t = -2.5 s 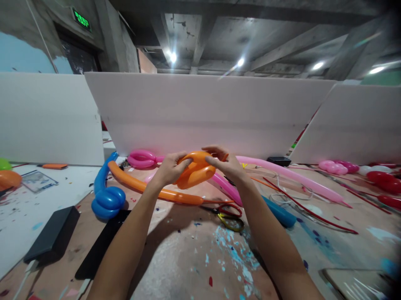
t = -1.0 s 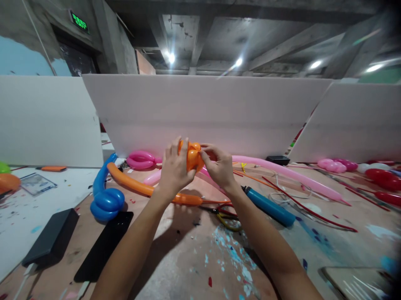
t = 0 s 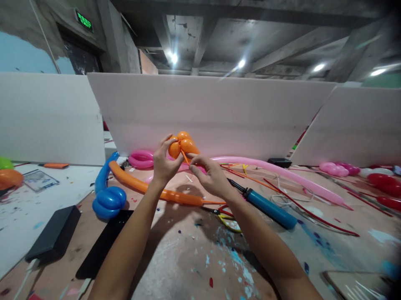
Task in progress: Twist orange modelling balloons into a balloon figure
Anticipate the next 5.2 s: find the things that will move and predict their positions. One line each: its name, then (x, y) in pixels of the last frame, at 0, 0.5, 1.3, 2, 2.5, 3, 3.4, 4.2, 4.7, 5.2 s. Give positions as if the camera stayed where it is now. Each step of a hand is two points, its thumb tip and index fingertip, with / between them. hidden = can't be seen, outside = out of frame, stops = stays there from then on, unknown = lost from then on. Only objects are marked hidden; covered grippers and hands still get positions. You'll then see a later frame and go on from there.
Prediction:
twisted orange balloon figure: (184, 148) (182, 150) (191, 154) (202, 158) (202, 162) (200, 163) (200, 171) (191, 190) (192, 193) (193, 196)
left hand: (182, 152)/(178, 140) (182, 156)/(180, 140) (188, 150)/(184, 145) (190, 152)/(193, 147) (199, 160)/(194, 142) (192, 160)/(196, 147) (194, 160)/(199, 152) (193, 167)/(192, 173) (195, 167)/(196, 171) (201, 172)/(196, 172)
right hand: (190, 167)/(189, 168) (207, 150)/(209, 156) (202, 155)/(206, 144) (220, 146)/(210, 137) (223, 146)/(210, 141) (209, 162)/(207, 146) (200, 160)/(199, 164) (192, 171)/(197, 167) (193, 173)/(194, 170) (199, 181)/(199, 172)

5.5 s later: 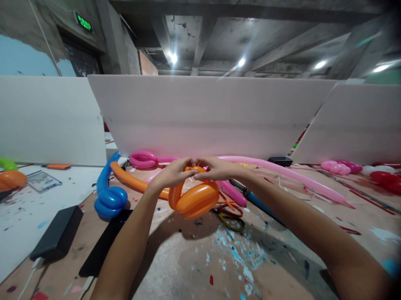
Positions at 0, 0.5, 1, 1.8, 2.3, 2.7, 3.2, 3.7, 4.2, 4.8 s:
twisted orange balloon figure: (194, 195) (192, 194) (187, 180) (185, 173) (186, 165) (186, 161) (185, 162) (190, 166) (194, 164) (195, 161)
left hand: (199, 171)/(197, 170) (201, 170)/(197, 170) (187, 157)/(184, 157) (188, 156)/(184, 153) (186, 154)/(182, 150) (181, 155)/(180, 151) (179, 158)/(181, 151) (188, 162)/(189, 153) (189, 161)/(189, 156) (197, 173)/(192, 153)
right hand: (195, 178)/(193, 171) (197, 180)/(192, 167) (203, 172)/(210, 170) (205, 171)/(204, 170) (202, 155)/(200, 161) (204, 157)/(209, 160) (203, 156)/(206, 158) unknown

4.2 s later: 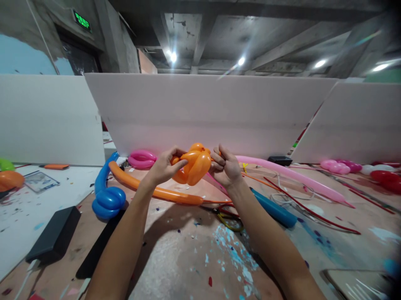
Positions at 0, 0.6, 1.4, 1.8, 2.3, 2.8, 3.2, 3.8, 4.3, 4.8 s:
twisted orange balloon figure: (192, 164) (193, 161) (193, 165) (191, 164) (192, 159) (190, 150) (181, 144) (186, 149) (198, 142) (191, 137)
left hand: (188, 161)/(187, 156) (195, 173)/(191, 153) (186, 166)/(188, 155) (188, 166)/(190, 155) (183, 165)/(189, 149) (192, 161)/(185, 137) (172, 154)/(180, 150) (177, 155)/(187, 150) (168, 148)/(160, 129) (190, 159)/(190, 157)
right hand: (217, 144)/(224, 158) (209, 150)/(212, 167) (221, 146)/(226, 163) (194, 171)/(195, 159) (204, 161)/(208, 158) (210, 160)/(214, 153) (210, 161)/(213, 159) (201, 164)/(203, 163) (217, 151)/(209, 159) (207, 152)/(203, 158)

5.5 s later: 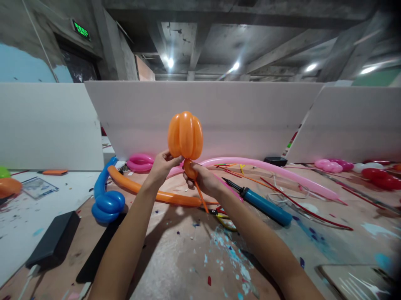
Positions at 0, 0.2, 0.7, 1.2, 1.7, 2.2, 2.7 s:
twisted orange balloon figure: (185, 139) (182, 142) (182, 149) (188, 155) (187, 154) (195, 156) (195, 157)
left hand: (185, 158)/(183, 153) (185, 161)/(179, 145) (176, 151)/(165, 138) (186, 161)/(176, 141) (186, 161)/(177, 140) (191, 167)/(188, 145) (191, 164)/(184, 142)
right hand: (190, 163)/(186, 168) (190, 164)/(192, 163) (186, 171)/(193, 157) (185, 172)/(199, 145) (186, 172)/(200, 145) (192, 167)/(204, 145) (193, 167)/(202, 146)

